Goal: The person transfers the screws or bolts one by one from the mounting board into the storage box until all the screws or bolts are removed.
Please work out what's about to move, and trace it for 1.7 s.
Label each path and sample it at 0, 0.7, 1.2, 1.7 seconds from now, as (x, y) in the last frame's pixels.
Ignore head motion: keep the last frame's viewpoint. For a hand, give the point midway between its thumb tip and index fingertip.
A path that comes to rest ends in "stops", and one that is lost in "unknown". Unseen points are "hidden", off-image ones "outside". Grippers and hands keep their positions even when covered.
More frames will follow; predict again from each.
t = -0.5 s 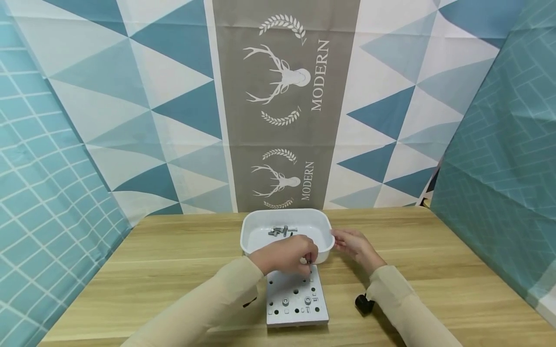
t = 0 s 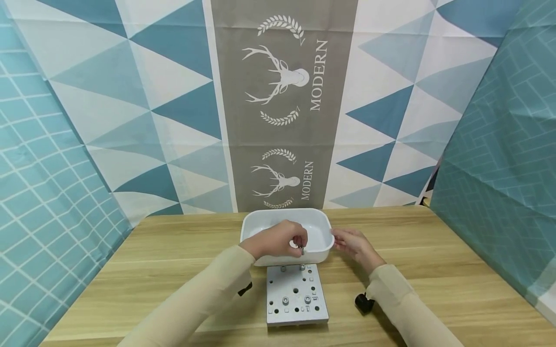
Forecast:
left hand: (297, 252) (289, 243) (282, 235) (278, 224)

